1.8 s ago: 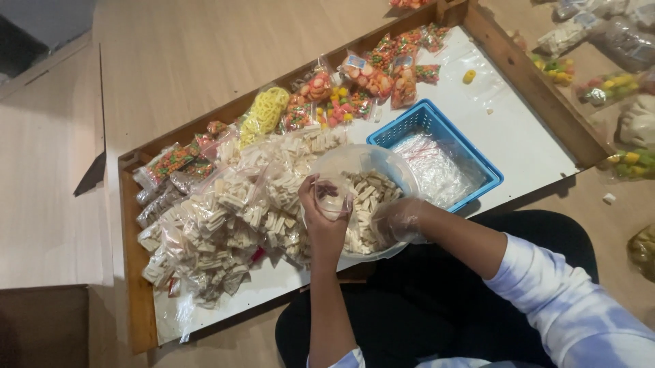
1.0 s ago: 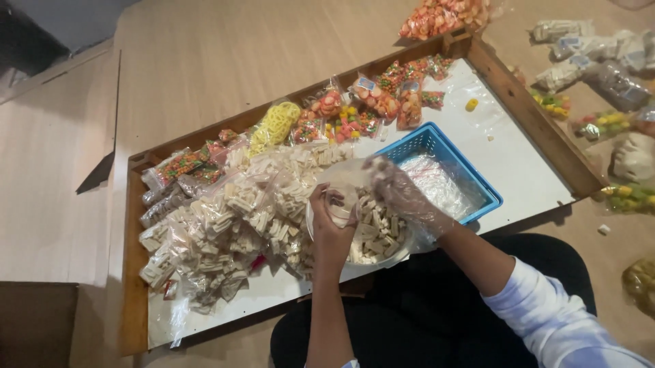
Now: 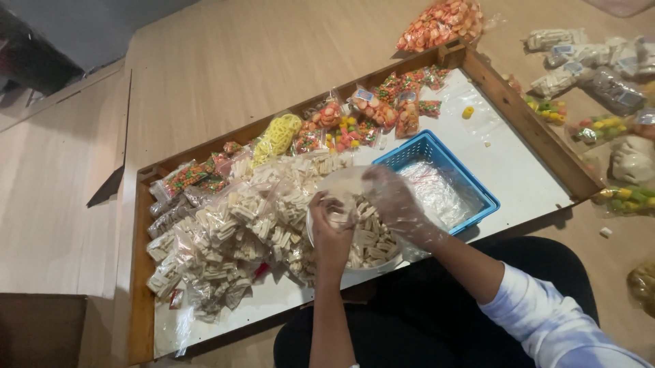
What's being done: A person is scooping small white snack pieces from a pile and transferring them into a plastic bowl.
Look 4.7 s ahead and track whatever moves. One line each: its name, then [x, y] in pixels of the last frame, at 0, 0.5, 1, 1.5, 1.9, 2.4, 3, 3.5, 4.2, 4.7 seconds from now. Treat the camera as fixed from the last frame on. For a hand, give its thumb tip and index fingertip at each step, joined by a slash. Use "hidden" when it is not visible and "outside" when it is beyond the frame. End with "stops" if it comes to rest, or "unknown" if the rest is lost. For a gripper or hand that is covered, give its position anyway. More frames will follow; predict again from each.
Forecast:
small clear zip bag: [339, 211] [336, 213] [335, 216] [333, 218] [332, 217] [335, 218] [335, 215] [354, 215] [343, 217] [324, 216]
left hand: [358, 213]/[328, 191] [352, 214]/[326, 194] [350, 215]/[324, 196] [349, 217]/[322, 197] [349, 218]/[323, 197] [349, 216]/[325, 196] [351, 214]/[323, 195] [369, 228]/[347, 199] [363, 224]/[336, 196] [344, 215]/[315, 197]
right hand: [364, 190]/[362, 178] [379, 265]/[372, 243] [371, 257]/[366, 250] [366, 249]/[365, 253] [364, 264]/[370, 257] [363, 256]/[369, 253] [348, 222]/[362, 225] [356, 191]/[346, 192] [348, 218]/[356, 202] [360, 251]/[361, 232]

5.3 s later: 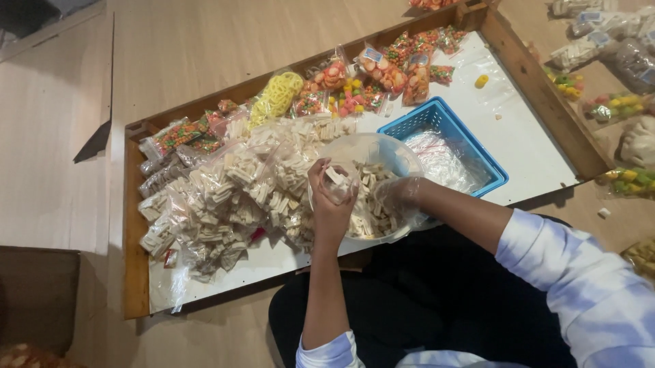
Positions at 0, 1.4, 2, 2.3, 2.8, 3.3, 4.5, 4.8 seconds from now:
small clear zip bag: [337, 183] [356, 180] [360, 183] [358, 183] [355, 182] [354, 184] [359, 185] [362, 186]
left hand: [358, 180]/[329, 160] [368, 196]/[348, 163] [370, 199]/[351, 162] [371, 198]/[350, 162] [371, 197]/[343, 161] [376, 194]/[351, 163] [385, 199]/[362, 172] [379, 202]/[369, 173]
right hand: [396, 212]/[391, 203] [376, 150]/[367, 156] [366, 156]/[378, 185] [357, 159]/[354, 165] [361, 177]/[346, 171] [365, 171]/[369, 183] [369, 176]/[369, 178] [380, 169]/[377, 174]

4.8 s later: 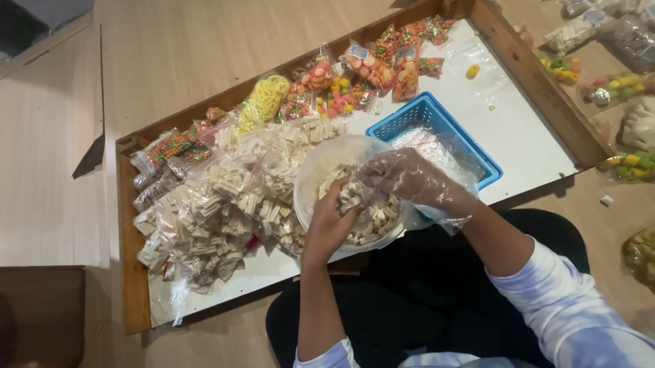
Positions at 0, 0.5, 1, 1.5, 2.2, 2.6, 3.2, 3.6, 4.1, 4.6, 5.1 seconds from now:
small clear zip bag: [351, 192] [349, 190] [347, 188] [344, 190] [339, 190] [325, 182] [338, 191] [343, 186] [343, 189] [344, 187] [346, 193]
left hand: [369, 208]/[357, 178] [361, 201]/[353, 178] [360, 206]/[345, 166] [351, 210]/[323, 162] [360, 202]/[325, 160] [330, 186]/[307, 169] [339, 190]/[329, 167] [330, 181]/[331, 182] [323, 182]/[330, 181] [322, 182]/[329, 180] [340, 190]/[325, 177]
right hand: [368, 174]/[366, 179] [365, 174]/[364, 168] [356, 183]/[361, 183] [350, 180]/[354, 181] [351, 167]/[352, 169] [360, 158]/[361, 162] [352, 188]/[351, 168] [362, 172]/[362, 171] [356, 173]/[361, 178] [357, 166]/[359, 166] [357, 171]/[351, 161]

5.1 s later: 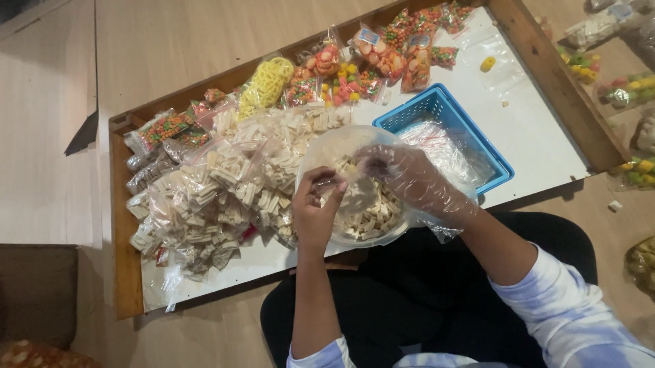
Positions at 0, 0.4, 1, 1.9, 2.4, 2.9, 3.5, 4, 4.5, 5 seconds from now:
small clear zip bag: [351, 188] [347, 196] [341, 192] [241, 244] [263, 247] stops
small clear zip bag: hidden hidden hidden hidden hidden hidden hidden hidden [440, 157] [462, 155]
left hand: [345, 184]/[330, 170] [348, 186]/[344, 173] [356, 189]/[315, 164] [251, 244]/[238, 237] [243, 244]/[245, 226] [252, 246]/[246, 242] [478, 227]/[480, 212] [433, 154]/[423, 138] [427, 155]/[430, 146] [450, 139]/[452, 135]
right hand: [364, 166]/[357, 154] [359, 175]/[357, 174] [345, 170]/[348, 182] [385, 142]/[389, 130] [476, 99]/[465, 107] [528, 109]/[513, 105] [429, 139]/[432, 134] [435, 133]/[436, 125] [528, 92]/[517, 79] [497, 118]/[497, 113]

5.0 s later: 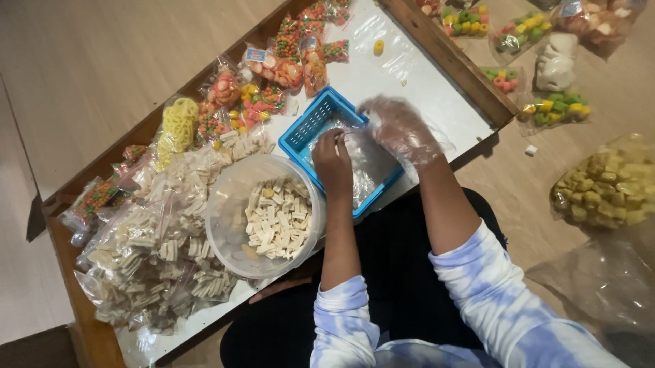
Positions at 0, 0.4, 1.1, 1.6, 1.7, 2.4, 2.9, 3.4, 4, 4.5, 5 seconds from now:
small clear zip bag: [357, 148] [356, 146] [393, 48] [387, 68] [377, 84] [268, 224] [236, 235] [254, 234] [252, 226] [267, 220] [219, 225]
left hand: [343, 136]/[342, 132] [359, 140]/[338, 136] [348, 140]/[346, 143] [362, 154]/[364, 147] [354, 152]/[360, 148] [255, 223]/[263, 228] [238, 235]/[239, 242] [234, 233]/[243, 240] [233, 239]/[240, 260] [276, 244]/[262, 246] [206, 236]/[178, 224]
right hand: [372, 107]/[369, 103] [357, 130]/[356, 130] [432, 59]/[415, 67] [413, 66]/[403, 80] [407, 74]/[393, 87] [284, 217]/[285, 208] [229, 275]/[228, 246] [253, 238]/[258, 233] [258, 216]/[281, 223] [267, 197]/[274, 194] [236, 224]/[229, 196]

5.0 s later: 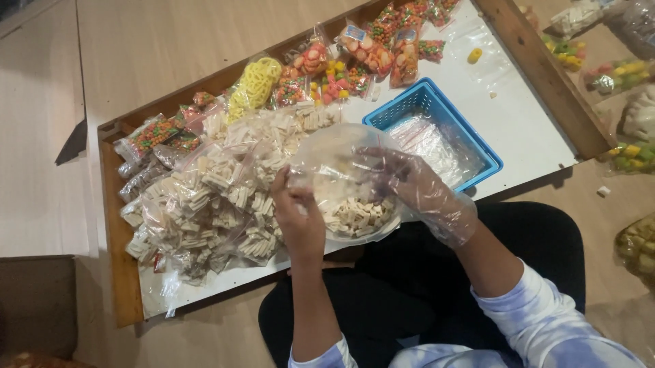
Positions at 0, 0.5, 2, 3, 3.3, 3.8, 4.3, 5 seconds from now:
small clear zip bag: [330, 176] [350, 193] [311, 179] [342, 181] [345, 183] [334, 187] [314, 178] [293, 187]
left hand: [307, 186]/[285, 166] [370, 204]/[353, 170] [333, 176]/[301, 159] [358, 199]/[331, 162] [364, 202]/[339, 164] [360, 194]/[332, 164] [338, 181]/[308, 161] [300, 194]/[284, 167]
right hand: [359, 176]/[348, 150] [359, 195]/[350, 181] [345, 198]/[350, 197] [334, 169]/[330, 154] [371, 160]/[352, 138] [350, 177]/[336, 175] [348, 174]/[334, 171] [355, 221]/[344, 208]

